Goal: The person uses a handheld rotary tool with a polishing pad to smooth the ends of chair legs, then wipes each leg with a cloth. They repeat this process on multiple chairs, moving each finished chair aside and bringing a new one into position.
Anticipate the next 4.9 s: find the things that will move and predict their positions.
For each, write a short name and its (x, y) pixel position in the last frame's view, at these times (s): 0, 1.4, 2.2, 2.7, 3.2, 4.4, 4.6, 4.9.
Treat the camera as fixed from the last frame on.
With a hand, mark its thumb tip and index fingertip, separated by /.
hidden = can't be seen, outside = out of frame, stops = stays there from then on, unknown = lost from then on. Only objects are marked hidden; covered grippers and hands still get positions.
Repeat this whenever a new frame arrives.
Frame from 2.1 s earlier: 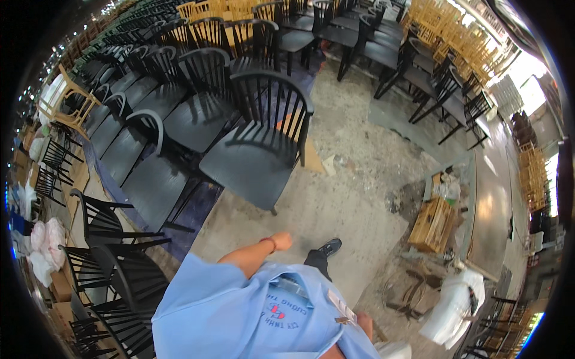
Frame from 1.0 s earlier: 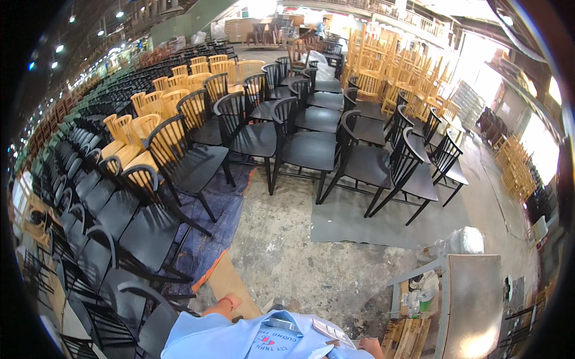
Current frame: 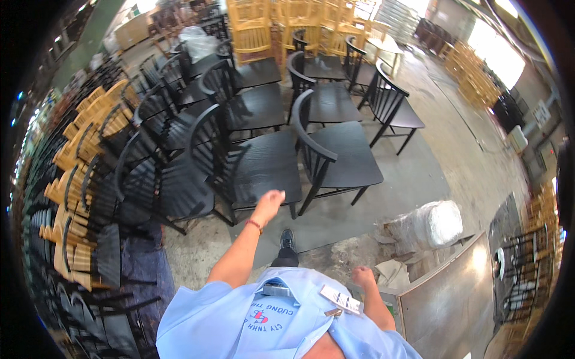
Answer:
black spindle-back wooden chair: (343, 157) (338, 170) (409, 141) (516, 265) hidden (511, 321) (508, 322) (508, 326)
left hand: (285, 193)/(283, 195) (302, 170)/(292, 170) (293, 97)/(290, 99) unknown
right hand: (354, 268)/(351, 266) (370, 173)/(369, 176) (454, 188)/(448, 197) (460, 339)/(469, 319) outside (495, 356)/(493, 347) unknown

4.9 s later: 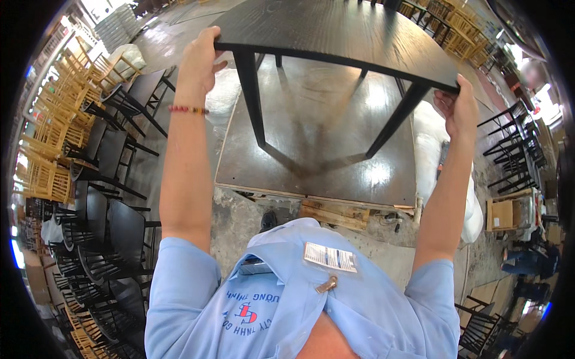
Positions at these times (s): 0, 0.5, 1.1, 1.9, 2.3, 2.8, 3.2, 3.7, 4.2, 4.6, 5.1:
black spindle-back wooden chair: (337, 36) (332, 34) (337, 32) (334, 33) (335, 33) (333, 35) (330, 34) (331, 34) (349, 72) (389, 148) (419, 247)
left hand: (217, 27)/(224, 33) (203, 26)/(223, 40) (214, 29)/(220, 38) (209, 27)/(223, 37) (214, 25)/(225, 34) (219, 29)/(222, 38) (221, 31)/(222, 39) (213, 35)/(219, 38) (230, 172)/(226, 147) (274, 268)/(272, 239) (256, 52)/(289, 61)
right hand: (459, 75)/(444, 79) (460, 77)/(450, 87) (473, 90)/(450, 97) (459, 80)/(449, 85) (460, 81)/(451, 85) (454, 79)/(446, 87) (451, 76)/(440, 85) (446, 82)/(436, 78) unknown

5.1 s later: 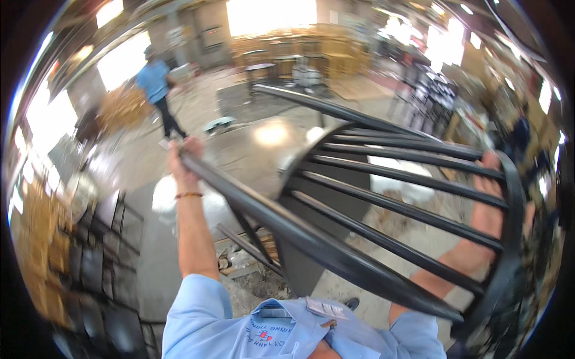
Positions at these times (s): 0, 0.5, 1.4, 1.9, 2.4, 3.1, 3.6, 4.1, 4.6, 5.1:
black spindle-back wooden chair: (328, 206) (408, 212) (437, 167) (421, 173) (421, 177) (422, 178) (422, 178) (422, 178) (422, 178) (418, 174)
rotary disc sander: (359, 144) (359, 144) (359, 144) (359, 144) (359, 144) (355, 146) (358, 136) (433, 110) (469, 148) (456, 153)
left hand: (173, 140)/(188, 140) (440, 70)/(436, 74) (463, 131)/(462, 129) (418, 178)/(417, 172) (420, 184)/(420, 177) (351, 168)/(345, 166) (358, 143)/(358, 144) (433, 144)/(426, 125) (460, 190)/(465, 174) (433, 174)/(429, 171)
right hand: (517, 173)/(499, 139) (488, 285)/(479, 275) (448, 262)/(444, 269) (446, 239)/(448, 243) (460, 190)/(460, 189) (436, 272)/(436, 273) (457, 202)/(456, 204) (451, 116)/(454, 110) (472, 149)/(472, 149) (460, 159)/(461, 155)

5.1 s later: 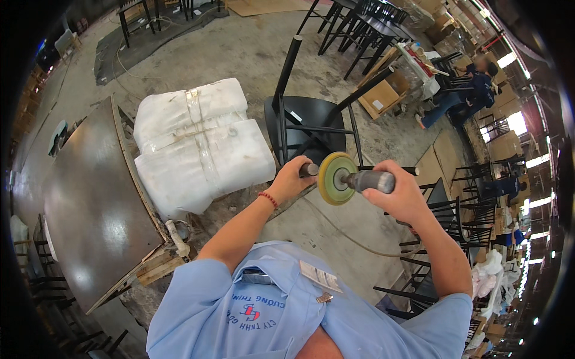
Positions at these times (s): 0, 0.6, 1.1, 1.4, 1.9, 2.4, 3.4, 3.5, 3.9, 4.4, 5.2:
black spindle-back wooden chair: (307, 133) (306, 133) (306, 135) (304, 133) (306, 133) (319, 136) (334, 130) (336, 128) (333, 116) (321, 108) (323, 108)
rotary disc sander: (361, 180) (371, 152) (361, 163) (346, 169) (373, 175) (451, 226) (435, 168) (443, 156) (425, 89) (411, 77) (413, 71)
left hand: (315, 177)/(308, 167) (314, 181)/(312, 169) (314, 184)/(312, 172) (315, 183)/(312, 173) (314, 183)/(311, 173) (318, 206)/(315, 199) (388, 187)/(390, 180) (387, 189)/(390, 183) (380, 80)/(375, 73) (385, 90)/(381, 85) (386, 89)/(382, 84)
right hand: (369, 194)/(377, 172) (372, 161)/(384, 145) (362, 175)/(375, 159) (349, 179)/(364, 163) (374, 188)/(390, 172) (449, 233)/(455, 230) (433, 181)/(437, 173) (440, 167)/(446, 160) (427, 94)/(432, 92) (411, 77)/(417, 75) (414, 69)/(418, 71)

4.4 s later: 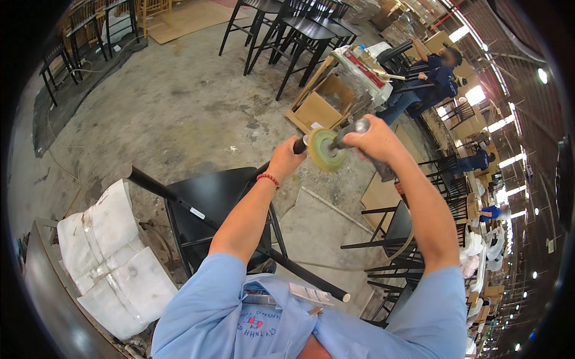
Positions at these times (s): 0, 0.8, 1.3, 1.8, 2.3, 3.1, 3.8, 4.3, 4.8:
black spindle-back wooden chair: (216, 215) (216, 219) (223, 228) (207, 238) (208, 233) (220, 233) (225, 238) stops
rotary disc sander: (347, 140) (349, 141) (333, 121) (128, 163) (141, 121) (168, 134) (442, 283) (398, 325) (110, 306)
left hand: (308, 156)/(303, 147) (309, 156)/(304, 147) (228, 188)/(221, 187) (156, 161)/(147, 155) (161, 155)/(155, 154) (165, 158)/(159, 155) (189, 195)/(175, 188) (241, 330)/(237, 324) (166, 357)/(164, 355)
right hand: (347, 144)/(358, 130) (350, 140)/(358, 136) (342, 119)/(347, 108) (133, 161)/(139, 122) (141, 118)/(152, 87) (172, 126)/(185, 103) (460, 269)/(451, 257) (428, 301)/(410, 298) (97, 289)/(96, 272)

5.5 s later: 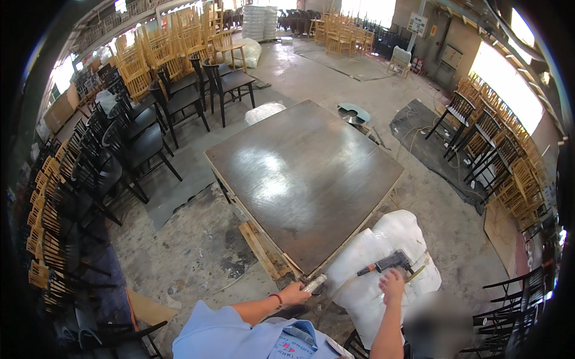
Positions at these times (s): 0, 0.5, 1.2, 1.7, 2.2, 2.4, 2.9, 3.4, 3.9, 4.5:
black spindle-back wooden chair: (359, 346) (359, 346) (359, 346) outside outside outside outside outside stops
small cloth-wrapped applicator bottle: (314, 285) (382, 321) outside outside outside outside outside outside stops
left hand: (314, 294)/(307, 289) (376, 321)/(374, 316) outside/(392, 344) outside outside/(387, 358) outside/(380, 353) outside outside stops
right hand: (389, 274)/(392, 269) (378, 333)/(384, 319) outside outside outside outside outside outside outside outside

